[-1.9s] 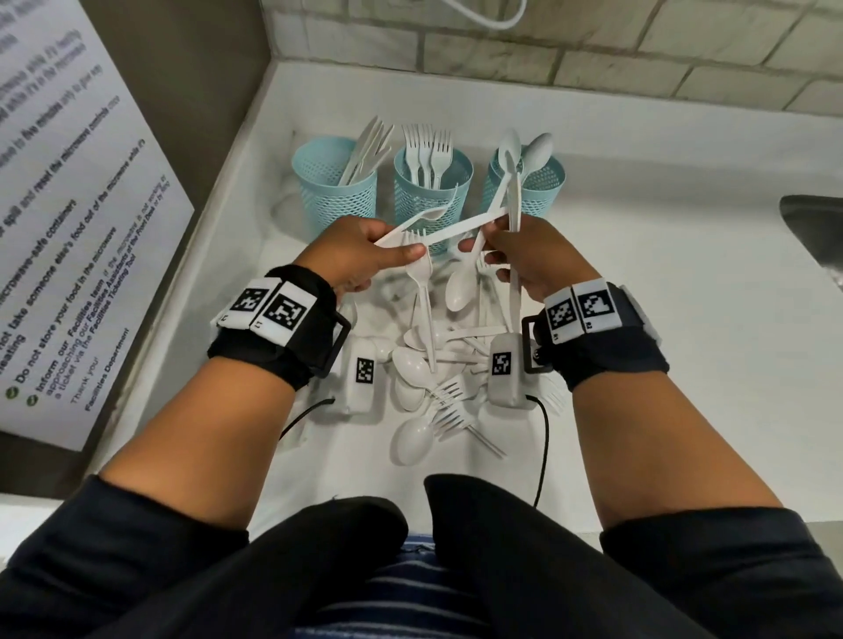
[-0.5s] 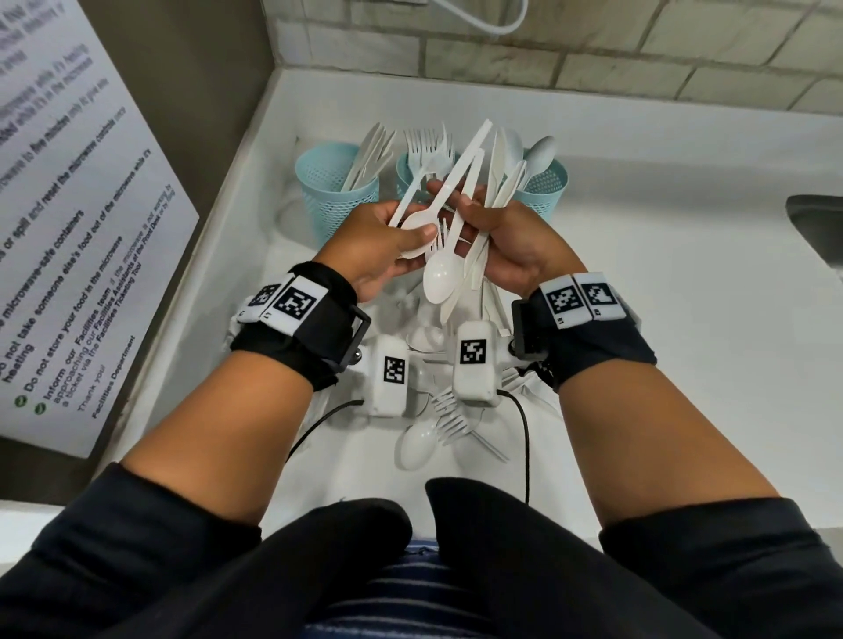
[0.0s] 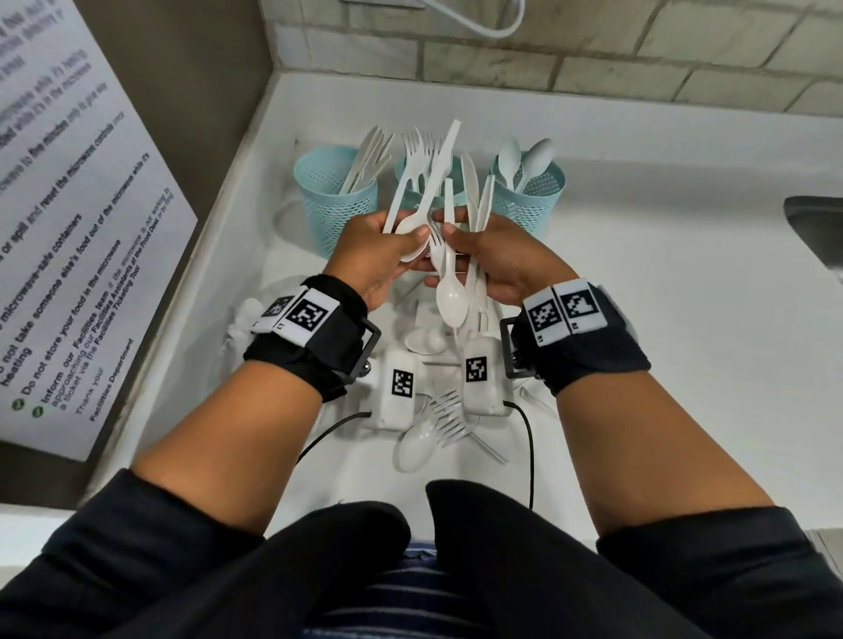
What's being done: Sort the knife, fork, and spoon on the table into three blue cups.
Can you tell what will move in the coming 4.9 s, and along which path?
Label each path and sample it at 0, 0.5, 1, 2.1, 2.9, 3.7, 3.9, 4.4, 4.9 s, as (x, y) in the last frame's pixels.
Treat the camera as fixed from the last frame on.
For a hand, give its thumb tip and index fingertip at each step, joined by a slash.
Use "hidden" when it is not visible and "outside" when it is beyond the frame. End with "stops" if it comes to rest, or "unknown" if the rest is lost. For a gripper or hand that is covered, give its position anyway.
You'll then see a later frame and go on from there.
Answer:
white plastic knives: (477, 231) (484, 236) (475, 235) (509, 186) (467, 206) (463, 211) (451, 214) (444, 141) (446, 110)
pair of white plastic spoons: (439, 217) (451, 226) (452, 235) (423, 213) (423, 213) (415, 216) (401, 213) (368, 207) (368, 228)
pair of white plastic forks: (402, 200) (423, 210) (428, 229) (387, 213) (388, 240) (384, 243) (370, 244) (339, 239) (336, 246)
left hand: (427, 232)/(429, 219) (436, 233)/(446, 224) (454, 256)/(463, 250) (424, 232)/(427, 231) (420, 235)/(421, 230) (418, 232)/(423, 228) (401, 230)/(403, 227) (373, 232)/(373, 221) (375, 256)/(375, 223)
right hand: (438, 228)/(427, 223) (453, 208)/(441, 197) (461, 189)/(431, 201) (556, 171)/(551, 174) (458, 225)/(452, 216) (451, 207)/(441, 215) (437, 219)/(425, 209) (433, 146)/(426, 126) (427, 97)/(424, 96)

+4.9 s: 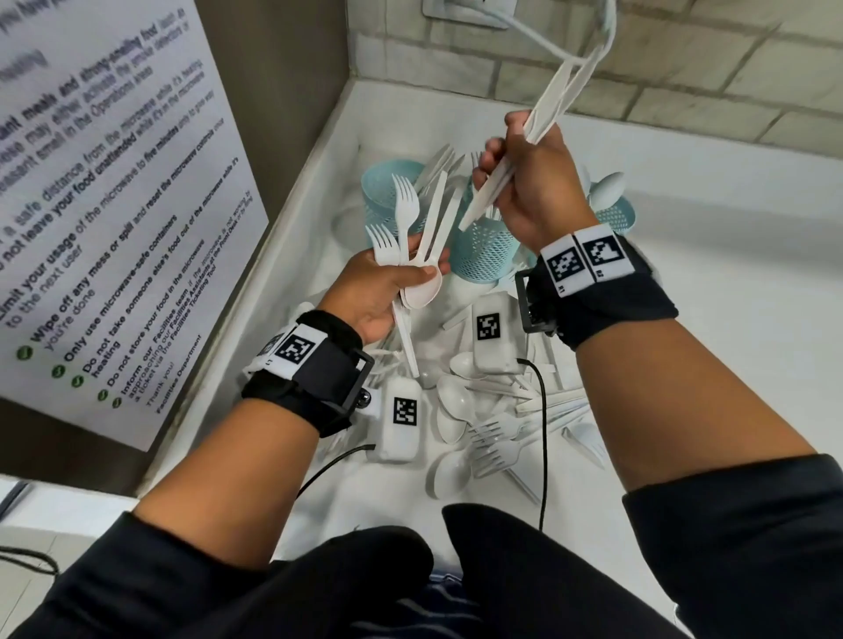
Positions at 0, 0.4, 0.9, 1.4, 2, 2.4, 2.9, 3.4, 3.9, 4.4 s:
white plastic knives: (527, 138) (487, 83) hidden hidden hidden hidden hidden hidden hidden hidden
pair of white plastic spoons: (431, 246) (391, 229) (401, 216) (465, 220) (492, 249) (549, 251) (676, 159) hidden hidden hidden
pair of white plastic forks: (396, 261) (365, 256) (371, 243) (424, 245) (420, 249) (471, 247) (476, 252) (486, 273) (478, 274) (475, 281)
left hand: (434, 275)/(437, 242) (401, 259)/(397, 228) (411, 247)/(410, 214) (462, 239)/(468, 206) (455, 248)/(454, 211) (502, 220)/(514, 213) (496, 233)/(514, 228) (505, 262)/(530, 253) (513, 270)/(527, 263) (493, 269)/(503, 268)
right hand: (510, 124)/(508, 123) (454, 102)/(455, 85) (418, 112)/(439, 75) (465, 131)/(500, 139) (506, 246)/(512, 270) (539, 261)/(529, 276) (663, 159)/(663, 146) (583, 143)/(607, 107) (511, 207)/(499, 212) (474, 218)/(488, 245)

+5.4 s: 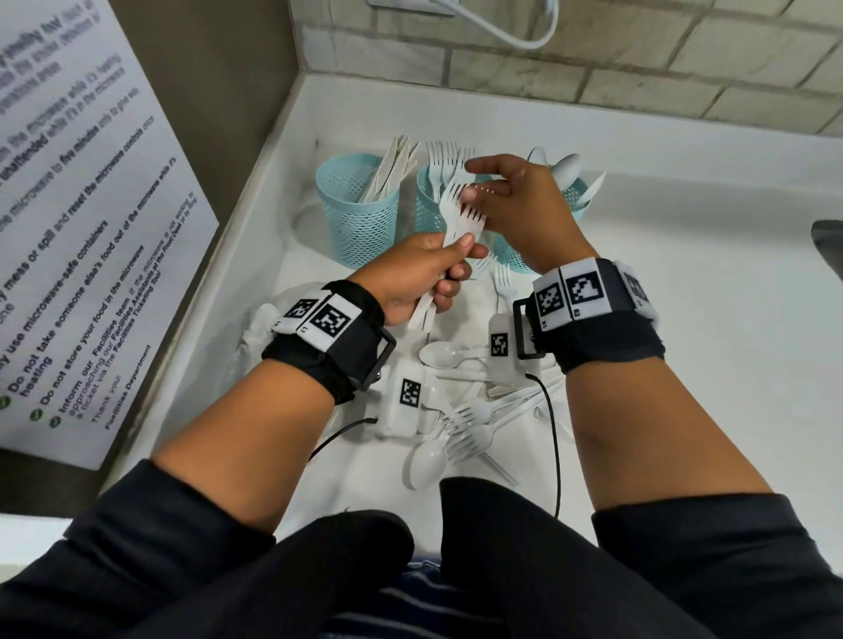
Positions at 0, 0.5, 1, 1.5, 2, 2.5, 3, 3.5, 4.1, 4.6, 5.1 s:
pair of white plastic forks: (448, 250) (486, 201) (469, 173) (480, 187) hidden hidden hidden hidden hidden hidden hidden
pile of white plastic cutlery: (474, 390) (474, 390) (474, 390) (474, 390) (469, 385) (480, 394) (481, 372) (472, 336) (459, 340) (460, 344) (466, 344)
left hand: (472, 234)/(485, 255) (462, 233)/(475, 258) (434, 284)/(417, 273) (441, 300)/(433, 282) (419, 287)/(415, 284) (449, 361)/(422, 338) (457, 432)/(446, 350) (455, 347)/(431, 326) (419, 329)/(426, 319) (399, 346)/(393, 330) (405, 342)/(404, 327)
right hand: (463, 196)/(464, 172) (487, 180)/(487, 178) (469, 162)/(473, 145) (536, 278)/(531, 274) (511, 326)/(533, 322) (555, 388)/(554, 355) (520, 383)/(531, 347) (497, 344)/(522, 335) (468, 383)/(497, 373) (490, 371)/(516, 356) (517, 345)/(539, 353)

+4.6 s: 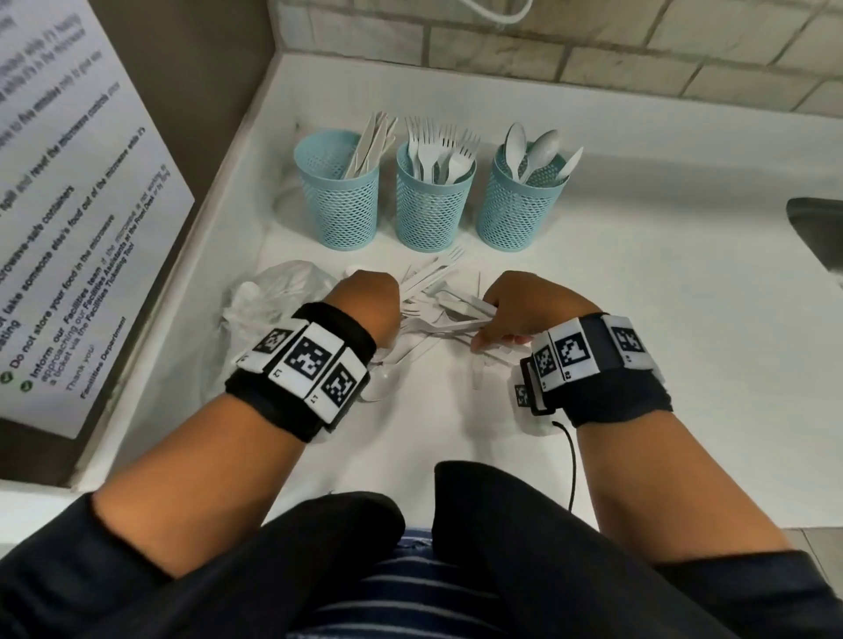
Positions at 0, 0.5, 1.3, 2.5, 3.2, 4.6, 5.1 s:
bunch of white plastic forks: hidden (493, 306) (470, 221) (419, 234) (375, 225) (349, 211) (382, 206)
pair of white plastic spoons: hidden hidden (416, 250) (396, 228) (369, 233) (339, 243) (368, 245)
white plastic knife: hidden hidden (513, 238) (483, 302) (472, 247) (375, 139) hidden
left hand: (382, 322)/(377, 307) (388, 317)/(387, 304) (401, 206)/(422, 215) (423, 212)/(429, 204) (394, 215)/(397, 209) (362, 208)/(368, 203) (402, 216)/(404, 209)
right hand: (472, 345)/(498, 329) (498, 317)/(519, 325) (492, 253)/(490, 264) (471, 293)/(458, 304) (513, 221)/(510, 228) (361, 134)/(365, 146) (378, 153)/(412, 174)

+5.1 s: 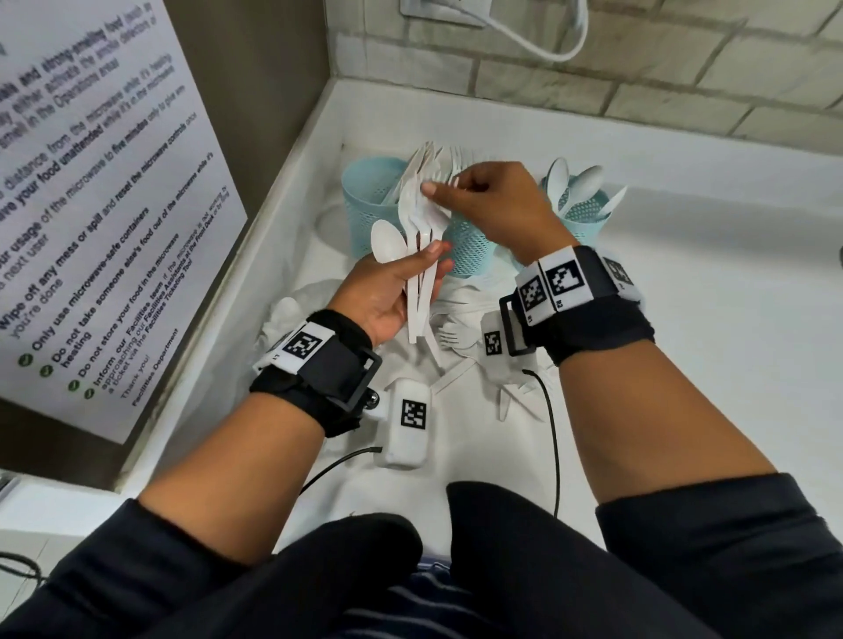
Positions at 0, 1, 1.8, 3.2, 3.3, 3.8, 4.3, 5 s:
bunch of white plastic forks: (424, 237) (559, 143) (493, 185) (493, 185) (493, 185) (493, 185) hidden hidden
pair of white plastic spoons: (404, 270) (428, 275) (435, 278) (586, 193) (658, 162) (599, 198) stops
left hand: (440, 244)/(442, 238) (443, 241)/(459, 249) (450, 261)/(465, 251) (471, 269)/(487, 283) (459, 272)/(471, 283) (452, 310)/(424, 276) (424, 308)/(434, 283) (439, 324)/(424, 294)
right hand: (422, 183)/(454, 205) (587, 102)/(589, 107) (489, 147)/(510, 132) (651, 157)/(646, 151) (728, 120)/(717, 120) (606, 164)/(605, 151) (541, 318)/(536, 322) (504, 326)/(537, 318)

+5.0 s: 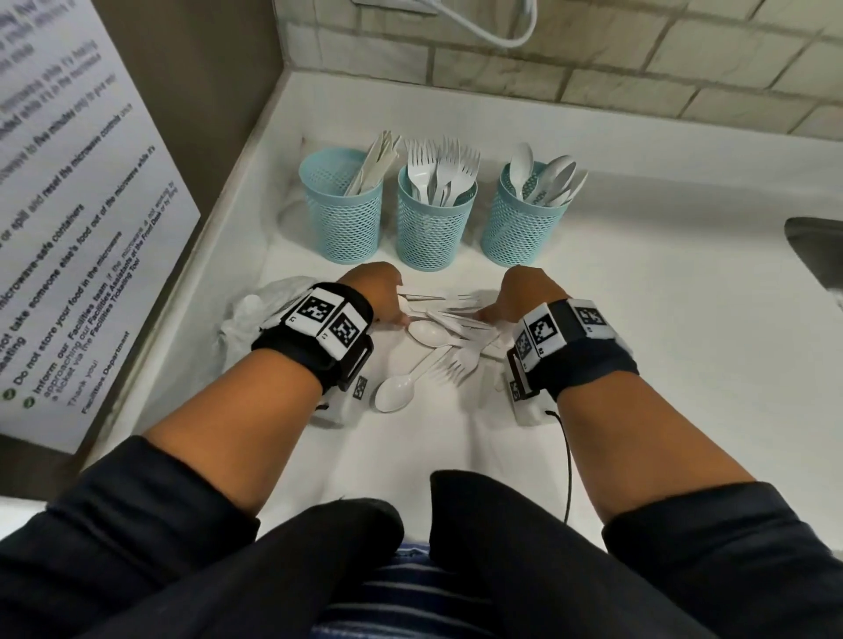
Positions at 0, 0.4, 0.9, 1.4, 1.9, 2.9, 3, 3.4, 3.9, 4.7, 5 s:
pile of white plastic cutlery: (448, 329) (443, 335) (451, 350) stops
white plastic knife: hidden hidden (515, 299) (473, 278) (440, 296) (382, 118) (368, 138) (370, 164) stops
white plastic fork: hidden (433, 303) (442, 260) (449, 245) (461, 245) (401, 258) (399, 262) (408, 254) (423, 249) (490, 152) (471, 173)
pair of white plastic spoons: hidden (393, 321) (411, 276) (406, 269) (414, 285) (372, 294) (371, 296) (372, 292) (378, 288) (384, 282) (384, 281)
left hand: (409, 314)/(393, 286) (401, 307)/(399, 290) (412, 272)/(408, 261) (412, 267)/(421, 270) (430, 285)/(443, 285) (388, 288)/(396, 290) (390, 290)/(397, 292) (388, 289)/(396, 292) (393, 288)/(404, 287) (394, 283)/(406, 280) (395, 280)/(408, 278)
right hand: (474, 313)/(505, 303) (497, 309)/(509, 299) (523, 246)/(525, 262) (513, 244)/(511, 241) (476, 252)/(469, 236) (416, 68)/(416, 46) (391, 90)/(385, 75) (395, 130)/(374, 119) (448, 195)/(463, 197) (532, 95)/(510, 119) (473, 175)/(473, 166)

